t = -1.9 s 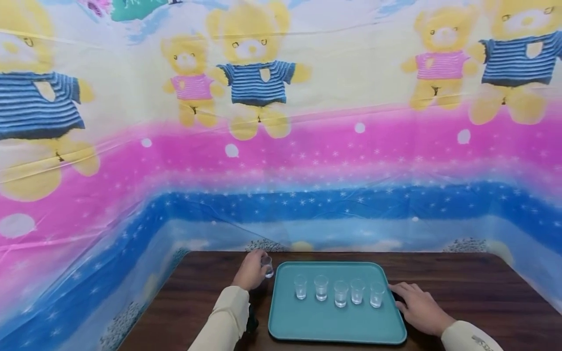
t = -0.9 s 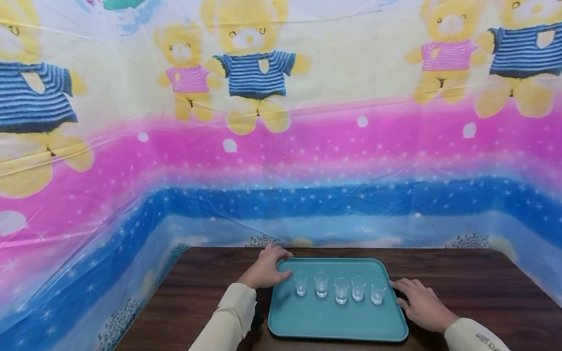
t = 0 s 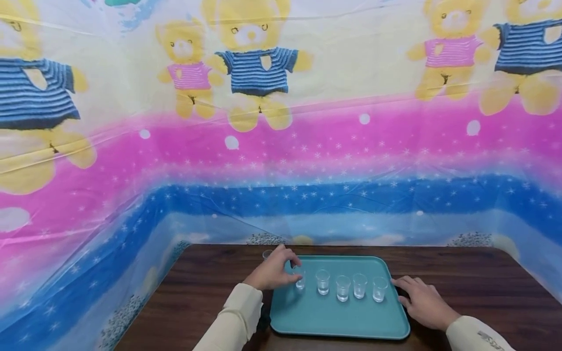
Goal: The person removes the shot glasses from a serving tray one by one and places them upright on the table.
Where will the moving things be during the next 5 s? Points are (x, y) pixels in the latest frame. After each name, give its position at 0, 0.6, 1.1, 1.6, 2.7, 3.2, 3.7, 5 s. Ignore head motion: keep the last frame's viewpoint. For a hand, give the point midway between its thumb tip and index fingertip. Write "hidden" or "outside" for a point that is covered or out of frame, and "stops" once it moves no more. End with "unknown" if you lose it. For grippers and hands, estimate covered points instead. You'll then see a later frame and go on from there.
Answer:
clear shot glass: (299, 279) (265, 272) stops
clear shot glass: (323, 282) (323, 282) (323, 282) (323, 282) (323, 282) (322, 281) (311, 280) (263, 281)
left hand: (295, 267) (262, 263) (263, 262) (265, 258) (315, 271) (316, 270) (305, 268) (259, 270)

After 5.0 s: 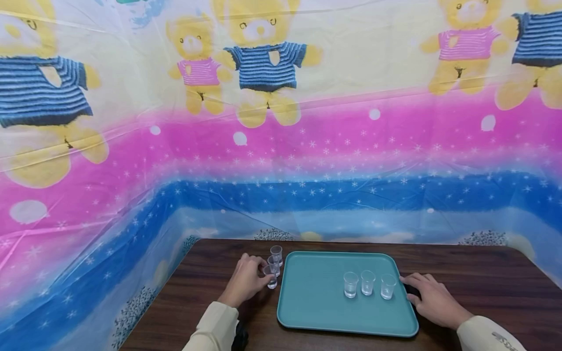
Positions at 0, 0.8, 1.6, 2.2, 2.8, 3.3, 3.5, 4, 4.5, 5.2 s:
clear shot glass: (350, 285) (350, 285) (350, 285) (345, 284) (317, 280) (282, 286) (270, 290) (269, 288) stops
left hand: (266, 266) (309, 265) (345, 273) (339, 273) (311, 270) (277, 276) (266, 279) (262, 277) (285, 270) (320, 266)

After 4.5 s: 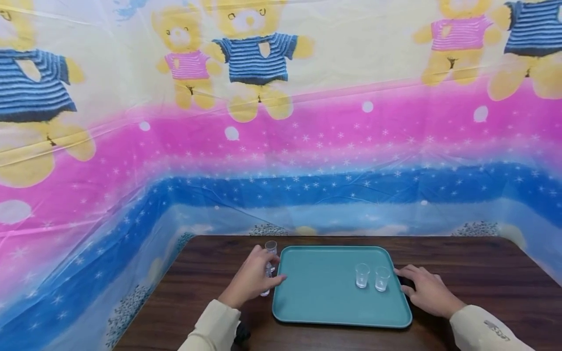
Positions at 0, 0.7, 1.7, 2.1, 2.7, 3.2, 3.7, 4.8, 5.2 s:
clear shot glass: (362, 275) (362, 275) (362, 275) (360, 275) (317, 273) (290, 284) (266, 294) (262, 298) (262, 297)
left hand: (279, 265) (314, 261) (355, 265) (351, 263) (312, 264) (285, 275) (261, 284) (258, 282) (297, 272)

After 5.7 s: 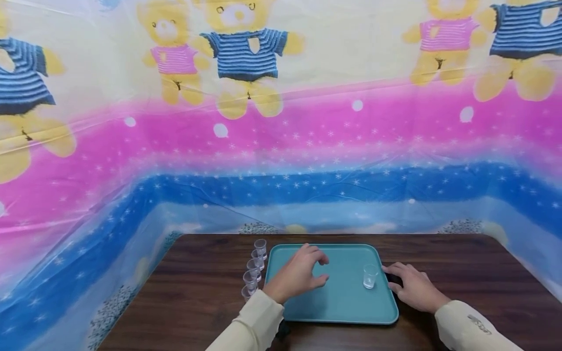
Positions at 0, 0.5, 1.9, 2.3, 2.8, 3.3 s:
clear shot glass: (370, 277) (370, 277) (364, 277) (336, 279) (290, 298) (252, 310)
left hand: (323, 266) (354, 265) (361, 265) (336, 270) (292, 287) (254, 298)

